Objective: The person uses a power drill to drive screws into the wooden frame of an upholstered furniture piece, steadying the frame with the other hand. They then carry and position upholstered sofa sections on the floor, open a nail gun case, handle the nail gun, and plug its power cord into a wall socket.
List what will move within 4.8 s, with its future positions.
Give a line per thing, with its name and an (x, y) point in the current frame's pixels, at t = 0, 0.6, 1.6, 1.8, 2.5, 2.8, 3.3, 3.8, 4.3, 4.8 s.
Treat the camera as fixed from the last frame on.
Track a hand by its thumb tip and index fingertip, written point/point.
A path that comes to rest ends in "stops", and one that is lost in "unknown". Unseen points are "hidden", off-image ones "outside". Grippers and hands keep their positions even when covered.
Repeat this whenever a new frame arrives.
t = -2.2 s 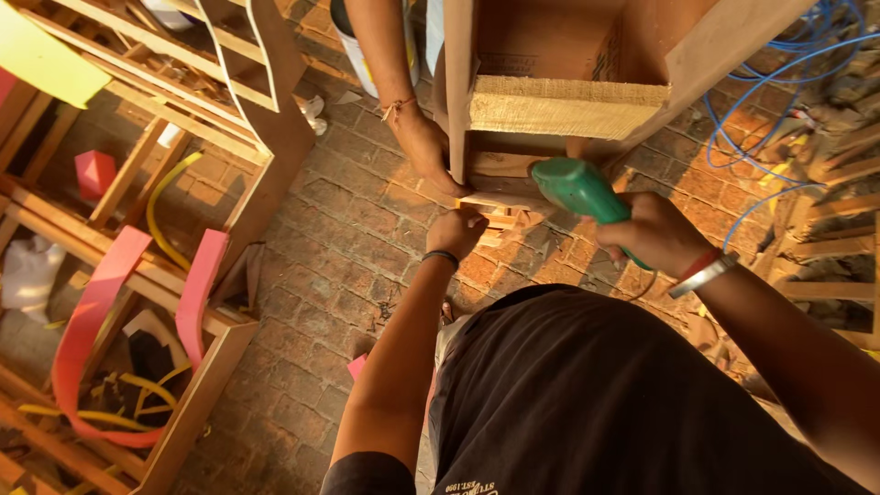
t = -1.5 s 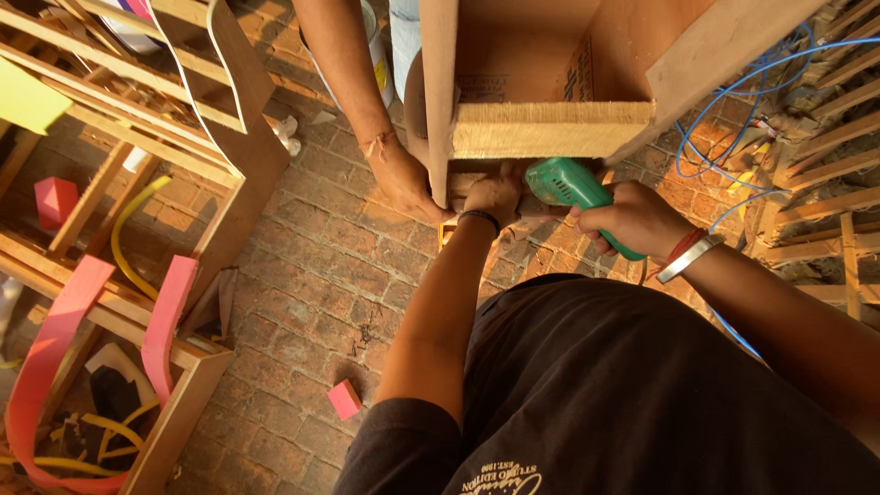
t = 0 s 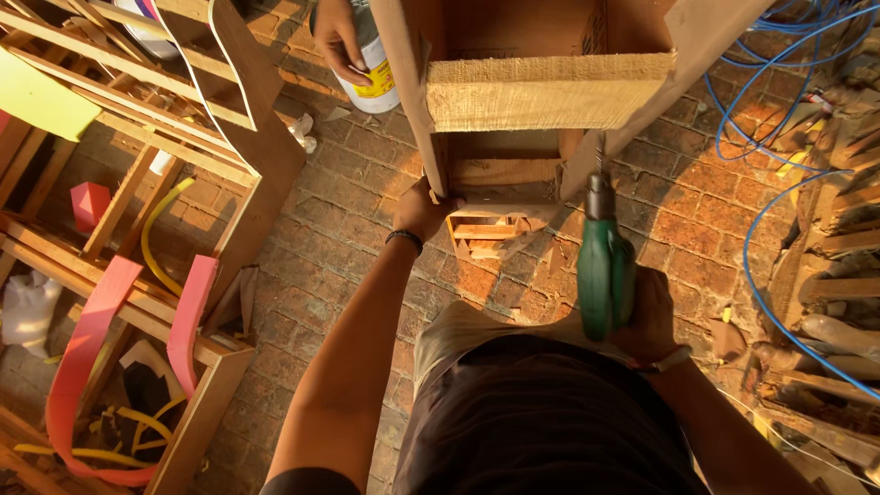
green power drill: (604, 268) (593, 157) (608, 172) (605, 170) (622, 164) (620, 167) (610, 182) (661, 212) (600, 139) (606, 150)
upholstered wooden sofa section: (547, 94) (519, 82) (539, 102) (538, 102) (539, 103) (540, 107) (528, 110) (468, 107) (451, 107) (462, 112)
left hand: (462, 203)/(444, 184) (445, 169)/(432, 168) (452, 180)/(444, 183) (449, 180)/(441, 181) (455, 176)/(444, 179) (458, 174)/(446, 179) (460, 206)/(430, 196) (537, 190)/(540, 152) (532, 180)/(528, 158) (537, 188)/(539, 163)
right hand: (600, 298)/(621, 274) (528, 161)/(575, 141) (547, 179)/(585, 161) (545, 176)/(582, 159) (554, 176)/(597, 171) (558, 178)/(596, 174) (564, 205)/(571, 202) (628, 253)/(636, 242) (570, 176)/(572, 161) (575, 184)/(577, 160)

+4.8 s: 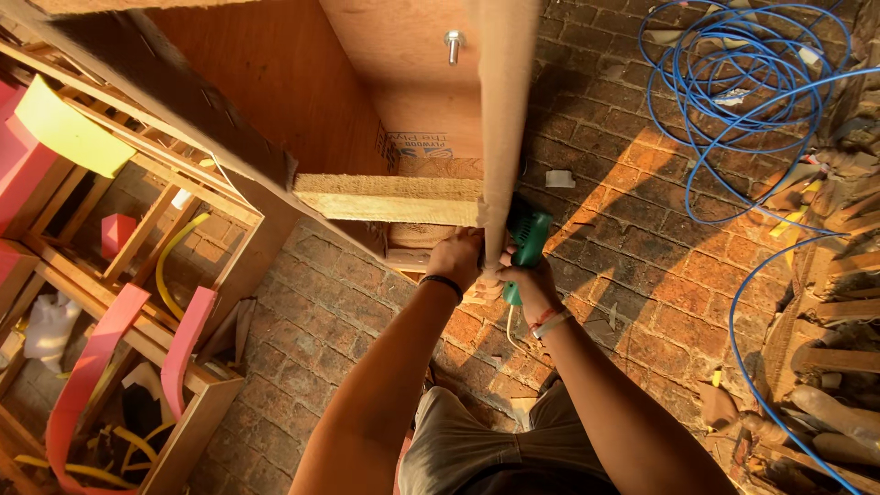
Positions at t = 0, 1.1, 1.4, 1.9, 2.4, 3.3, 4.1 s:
green power drill: (527, 237) (524, 255) (523, 254) (519, 255) (576, 356) (535, 367) (520, 354)
upholstered wooden sofa section: (389, 199) (445, 199) (450, 197) (458, 194) (467, 192) (467, 192) (479, 194)
left hand: (477, 263)/(479, 240) (399, 243)/(391, 254) (398, 248)/(393, 258) (401, 246)/(392, 254) (375, 304)/(386, 307) (407, 242)/(415, 267) (412, 236)/(406, 255)
right hand: (496, 266)/(501, 243) (484, 265)/(507, 244) (482, 263)/(509, 244) (478, 260)/(505, 236) (569, 425)/(584, 403) (534, 435)/(558, 407) (524, 413)/(551, 389)

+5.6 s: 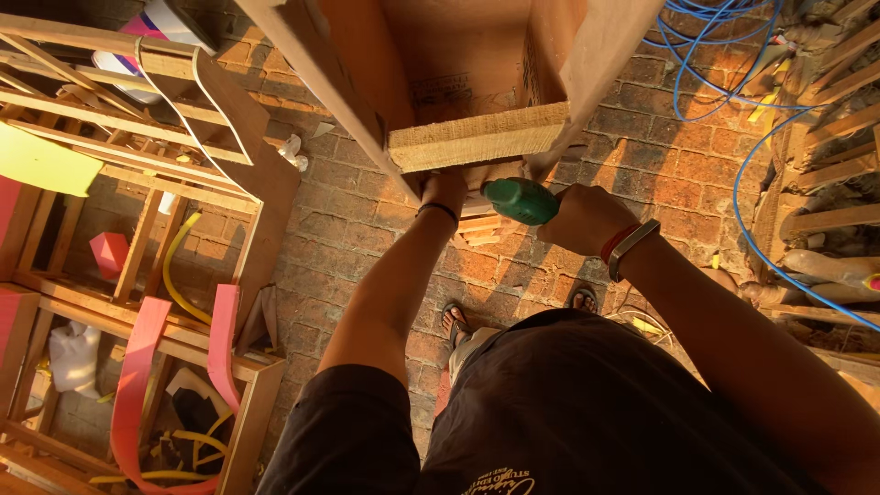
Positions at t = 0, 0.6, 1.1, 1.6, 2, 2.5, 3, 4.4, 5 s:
green power drill: (521, 201) (520, 207) (529, 208) (546, 202) (577, 204) (606, 229) (620, 224) (626, 220) (575, 173)
small dark screw: hidden hidden hidden hidden hidden (482, 210) (488, 210) (497, 203) (525, 180)
left hand: (446, 193)/(443, 181) (444, 195)/(443, 192) (449, 199)/(449, 195) (457, 207)/(468, 209) (458, 211)/(459, 203) (468, 213)/(477, 214) (477, 214)/(479, 212) (491, 201)/(481, 190) (518, 170)/(520, 177)
right hand: (544, 236)/(558, 230) (540, 243)/(554, 242) (547, 246)/(563, 249) (559, 238)/(567, 248) (594, 244)/(576, 231) (633, 279)/(603, 264) (657, 270)/(620, 254) (665, 266)/(643, 255) (602, 208)/(627, 216)

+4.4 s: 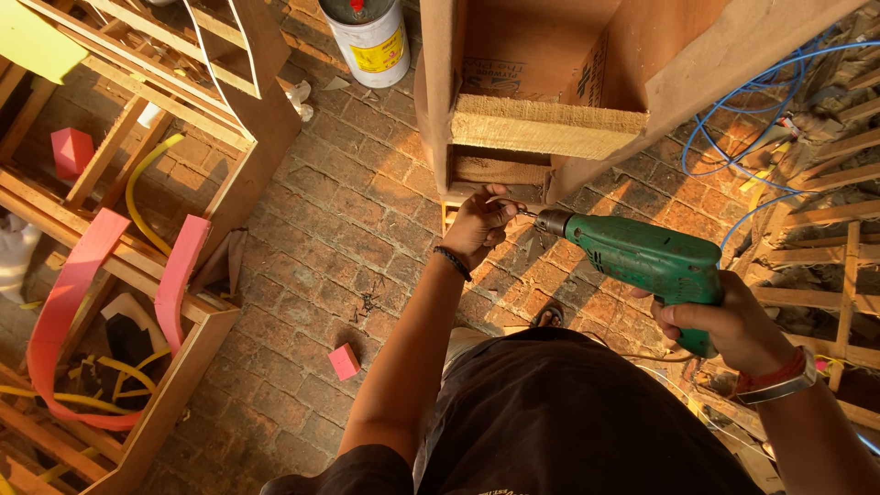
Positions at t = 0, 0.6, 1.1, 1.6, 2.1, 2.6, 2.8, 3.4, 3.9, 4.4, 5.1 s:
green power drill: (643, 258) (606, 200) (593, 196) (596, 200) (592, 199) (589, 196) (592, 187) (585, 171) (574, 176) stops
small dark screw: (514, 209) (543, 193) hidden hidden hidden hidden hidden hidden hidden hidden hidden
left hand: (510, 206)/(501, 192) (538, 181)/(539, 189) (530, 188)/(533, 177) (535, 193)/(543, 189) (539, 194)/(544, 188) (542, 196)/(545, 187) (550, 167)/(552, 168) (581, 132)/(555, 152) (569, 147)/(563, 155) (566, 141)/(561, 148) (568, 145)/(567, 146)
right hand: (671, 312)/(650, 296) (625, 241)/(645, 254) (610, 237)/(629, 248) (612, 245)/(631, 261) (610, 241)/(629, 257) (607, 237)/(627, 248) (610, 226)/(630, 225) (593, 205)/(607, 199) (592, 210)/(606, 203) (579, 204)/(595, 202) (582, 211)/(597, 205)

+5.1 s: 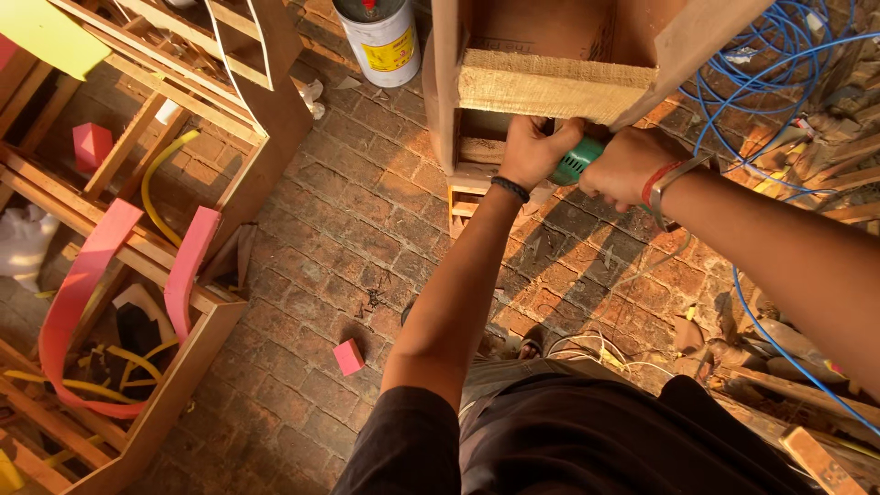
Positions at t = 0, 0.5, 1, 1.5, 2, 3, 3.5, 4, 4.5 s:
green power drill: (577, 158) (580, 163) (570, 177) (608, 186) (601, 192) (543, 156) (508, 146) (505, 142) (498, 146)
small dark screw: hidden hidden hidden (469, 175) (474, 166) (480, 161) hidden hidden hidden
left hand: (578, 128)/(577, 129) (585, 136)/(569, 147) (480, 198)/(475, 179) (473, 176)/(473, 172) (468, 158)/(474, 165) (485, 153)/(488, 150) (469, 146)/(472, 162) (495, 101)/(486, 129) (498, 111)/(481, 123)
right hand: (591, 194)/(607, 187) (586, 197)/(602, 195) (578, 215)/(598, 228) (621, 233)/(597, 227) (620, 238)/(598, 224) (557, 193)/(564, 205) (526, 183)/(542, 185) (522, 181)/(533, 187) (519, 180)/(531, 181)

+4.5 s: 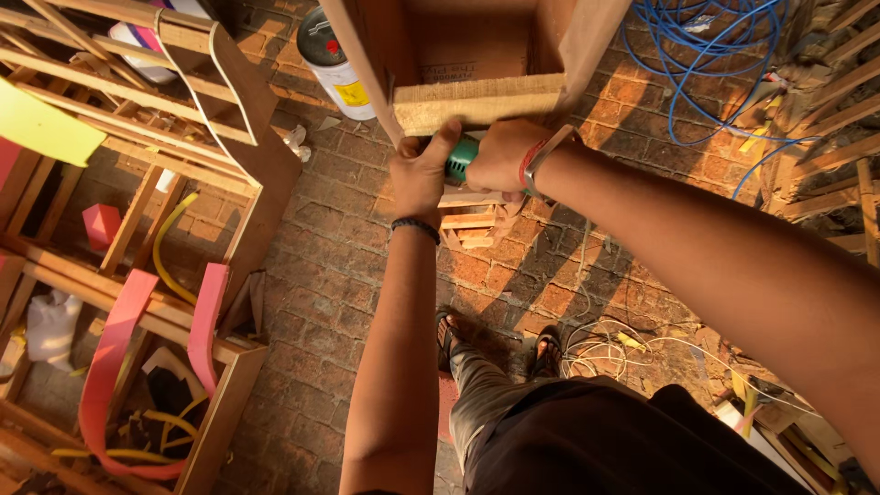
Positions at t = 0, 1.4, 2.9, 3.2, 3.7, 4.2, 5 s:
green power drill: (462, 158) (455, 163) (445, 171) (479, 193) (586, 245) (597, 252) (604, 243)
left hand: (454, 126)/(444, 139) (448, 133)/(452, 137) (443, 159)/(435, 149) (397, 229)/(400, 228) (434, 225)/(428, 221) (455, 210)/(458, 205) (467, 209)/(470, 205)
right hand: (488, 186)/(500, 184) (478, 187)/(497, 191) (471, 192)/(488, 195) (503, 229)/(517, 229) (599, 300)/(581, 273) (616, 311)/(592, 271) (631, 298)/(604, 268)

